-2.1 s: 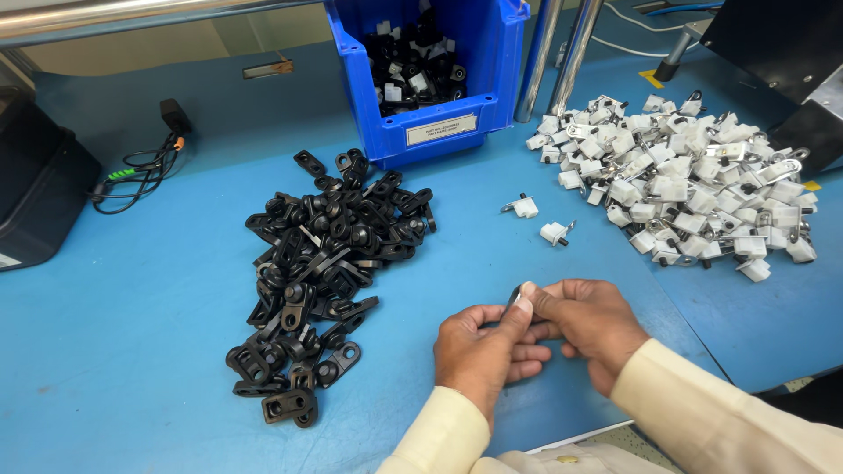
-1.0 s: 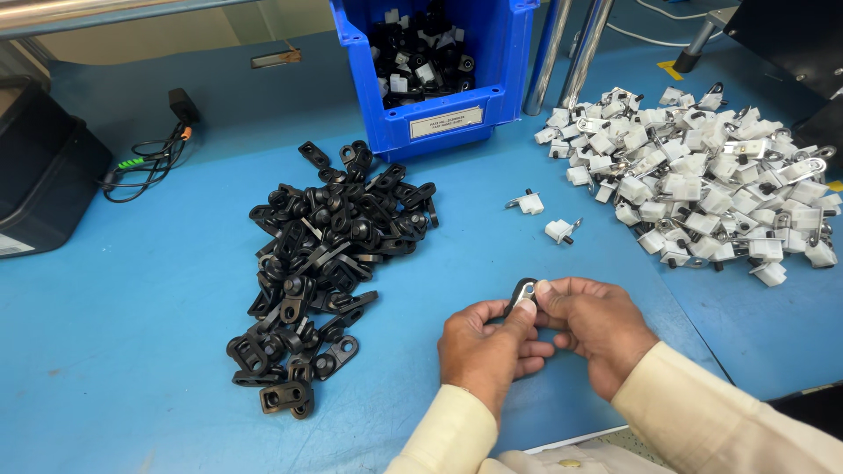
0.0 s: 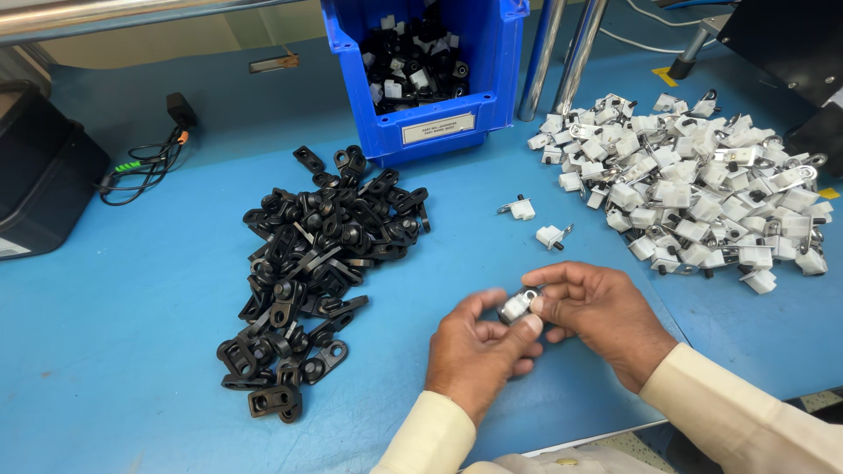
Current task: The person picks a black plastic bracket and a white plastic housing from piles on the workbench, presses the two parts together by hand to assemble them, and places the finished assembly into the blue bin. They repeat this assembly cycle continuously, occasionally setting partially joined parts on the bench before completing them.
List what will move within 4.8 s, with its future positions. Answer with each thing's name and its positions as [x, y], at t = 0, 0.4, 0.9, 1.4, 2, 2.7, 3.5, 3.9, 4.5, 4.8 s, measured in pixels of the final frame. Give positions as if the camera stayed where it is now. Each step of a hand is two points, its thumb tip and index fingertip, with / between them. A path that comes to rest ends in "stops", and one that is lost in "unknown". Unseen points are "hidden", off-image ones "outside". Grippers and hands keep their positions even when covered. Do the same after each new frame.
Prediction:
black bracket and white housing assembly: [518, 305] [518, 309] [460, 70] hidden hidden hidden hidden hidden hidden hidden
white plastic housing with metal tab: [551, 237] [551, 237] [551, 237] [554, 259] [582, 284] [581, 288] [585, 304] [589, 303] [521, 308] [516, 314]
black plastic bracket: hidden hidden hidden hidden [415, 161] [487, 249] [500, 321] [517, 325] [515, 330] [509, 330]
left hand: [532, 320]/[509, 303] [515, 320]/[511, 305] [487, 358]/[478, 339] [423, 264]/[425, 256] [436, 178]/[429, 154] [486, 247]/[480, 252] [503, 335]/[477, 324] [510, 324]/[497, 307] [506, 324]/[487, 330] [497, 327]/[490, 335]
right hand: [538, 304]/[525, 287] [528, 317]/[517, 299] [513, 148]/[508, 115] [544, 271]/[547, 247] [582, 297]/[581, 265] [573, 296]/[574, 273] [578, 309]/[589, 295] [583, 310]/[595, 291] [522, 321]/[523, 297] [517, 327]/[517, 294]

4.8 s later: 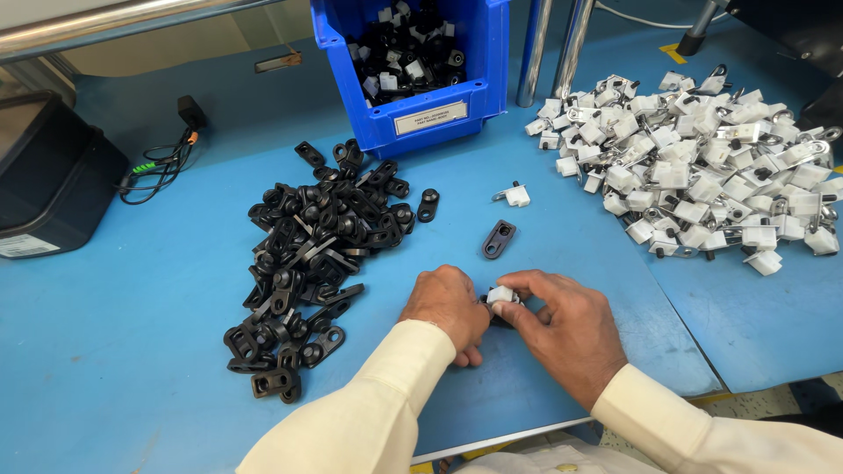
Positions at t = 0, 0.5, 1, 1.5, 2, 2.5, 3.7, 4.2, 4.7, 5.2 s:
white plastic housing with metal tab: [502, 298] [490, 301] [488, 296] [487, 284] [488, 282] [484, 285] [471, 287] [467, 290] [474, 279] [481, 296]
black plastic bracket: [495, 313] [480, 310] [480, 306] [479, 296] [493, 306] [482, 300] [479, 299] [469, 298] [473, 286] [482, 303]
left hand: [482, 311]/[477, 319] [470, 301]/[480, 315] [472, 302]/[473, 312] [512, 301]/[485, 327] [481, 294]/[489, 319] [500, 302]/[489, 325] [487, 300]/[472, 285] [482, 307]/[468, 287] [485, 295]/[472, 273] [497, 308]/[474, 295]
right hand: [502, 310]/[503, 278] [494, 316]/[492, 294] [490, 312]/[482, 284] [496, 287]/[485, 275] [489, 288]/[477, 271] [480, 287]/[484, 285] [485, 277]/[500, 309] [497, 302]/[490, 304] [498, 287]/[498, 309] [504, 297]/[505, 309]

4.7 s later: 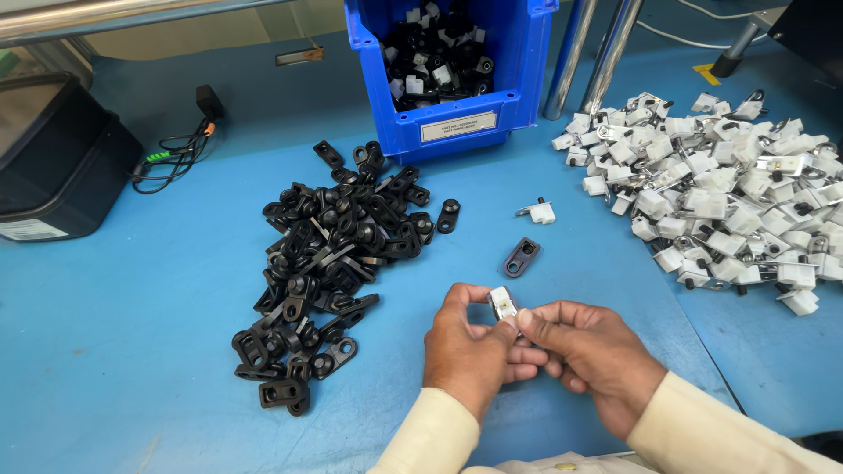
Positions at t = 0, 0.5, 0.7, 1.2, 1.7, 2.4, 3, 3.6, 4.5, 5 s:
white plastic housing with metal tab: [502, 304] [508, 321] [524, 335] [537, 306] [528, 308] [528, 313] [540, 327] [544, 337] [553, 322] [550, 332]
black plastic bracket: [497, 308] [506, 326] [518, 341] [535, 310] [526, 306] [522, 313] [537, 324] [541, 331] [550, 319] [543, 324]
left hand: [510, 320]/[496, 294] [523, 334]/[497, 317] [515, 328]/[510, 321] [524, 301]/[538, 318] [526, 312]/[522, 325] [531, 320]/[523, 323] [550, 336]/[542, 336] [561, 347]/[545, 345] [558, 329]/[550, 332] [569, 339]/[551, 339]
right hand: [523, 312]/[521, 334] [529, 322]/[528, 334] [534, 326]/[541, 333] [553, 296]/[550, 321] [555, 302]/[536, 328] [545, 296]/[540, 318] [555, 287]/[547, 318] [554, 289]/[546, 314] [580, 287]/[562, 317] [558, 299]/[557, 328]

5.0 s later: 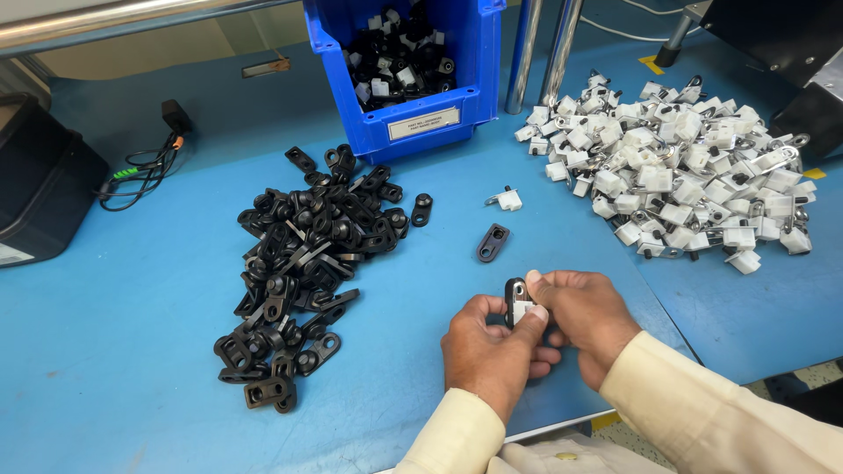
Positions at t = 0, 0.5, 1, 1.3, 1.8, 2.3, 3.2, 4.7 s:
white plastic housing with metal tab: [522, 305] [521, 310] [517, 310] [516, 305] [517, 302] [524, 302] [505, 292] hidden
white plastic housing with metal tab: [507, 199] [507, 199] [507, 199] [507, 199] [507, 199] [507, 199] [507, 199] [564, 253]
left hand: [538, 309]/[523, 312] [534, 317]/[525, 318] [527, 311]/[529, 319] [529, 312]/[523, 316] [522, 304]/[526, 326] [528, 305]/[528, 325] [505, 304]/[499, 289] [499, 234]/[489, 223]
right hand: [527, 276]/[529, 302] [529, 280]/[527, 296] [518, 297]/[526, 307] [543, 296]/[530, 302] [533, 283]/[521, 283] [538, 291]/[521, 293] [525, 291]/[513, 281] [556, 238]/[556, 234]

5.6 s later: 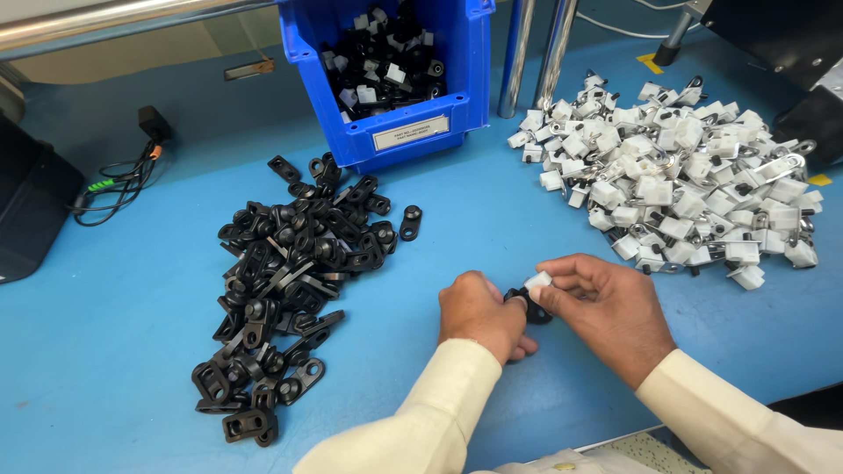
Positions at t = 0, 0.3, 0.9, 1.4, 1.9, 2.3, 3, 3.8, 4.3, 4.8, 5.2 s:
black plastic bracket: [529, 305] [531, 307] [528, 304] [520, 305] [515, 302] [511, 297] [505, 291] [510, 298] [513, 308] [493, 301] [500, 310]
white plastic housing with metal tab: [539, 283] [535, 286] [529, 278] [525, 287] [520, 289] [519, 293] [517, 282] [516, 285] [516, 290] [494, 289] [494, 298]
left hand: [519, 300]/[503, 304] [511, 295]/[503, 302] [509, 292]/[501, 303] [492, 297]/[503, 310] [496, 292]/[504, 301] [501, 292]/[492, 296] [540, 300]/[508, 321] [524, 297]/[515, 323] [520, 294]/[514, 318] [503, 304]/[504, 322] [505, 313]/[490, 296]
right hand: [541, 296]/[540, 275] [537, 298]/[535, 270] [530, 295]/[534, 265] [527, 303]/[527, 275] [521, 304]/[520, 277] [521, 307]/[509, 282] [525, 289]/[511, 277] [513, 282]/[511, 279] [510, 280]/[516, 291] [510, 266]/[509, 282] [501, 283]/[518, 314]

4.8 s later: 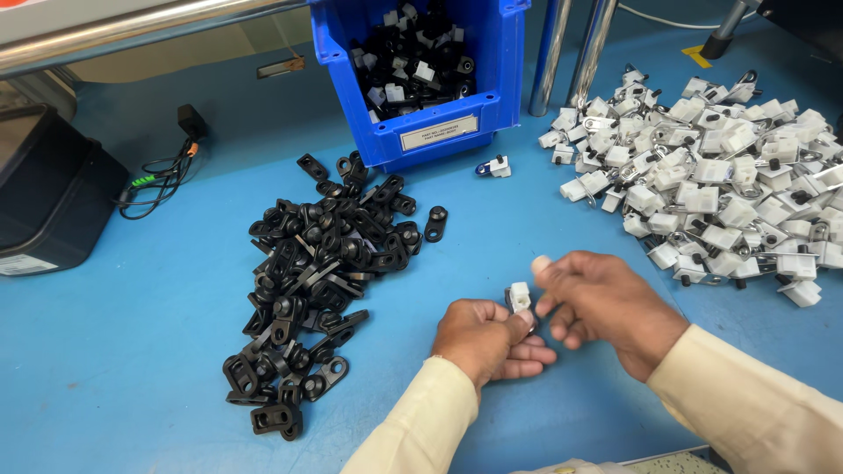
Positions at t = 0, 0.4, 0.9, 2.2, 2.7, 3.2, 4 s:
black plastic bracket: [519, 308] [526, 318] [512, 310] [516, 308] [517, 318] [533, 296] [532, 294]
white plastic housing with metal tab: [520, 298] [521, 306] [516, 314] [520, 308] [525, 320] [535, 291] [534, 294]
left hand: [529, 313]/[530, 331] [531, 322]/[516, 303] [528, 329]/[514, 294] [532, 317]/[515, 292] [537, 319]/[527, 319] [520, 288]/[536, 306] [536, 298]/[538, 308]
right hand: [538, 274]/[537, 290] [529, 290]/[545, 324] [539, 310]/[536, 306] [540, 300]/[539, 322] [545, 310]/[540, 316] [556, 275]/[553, 302] [558, 277]/[545, 296]

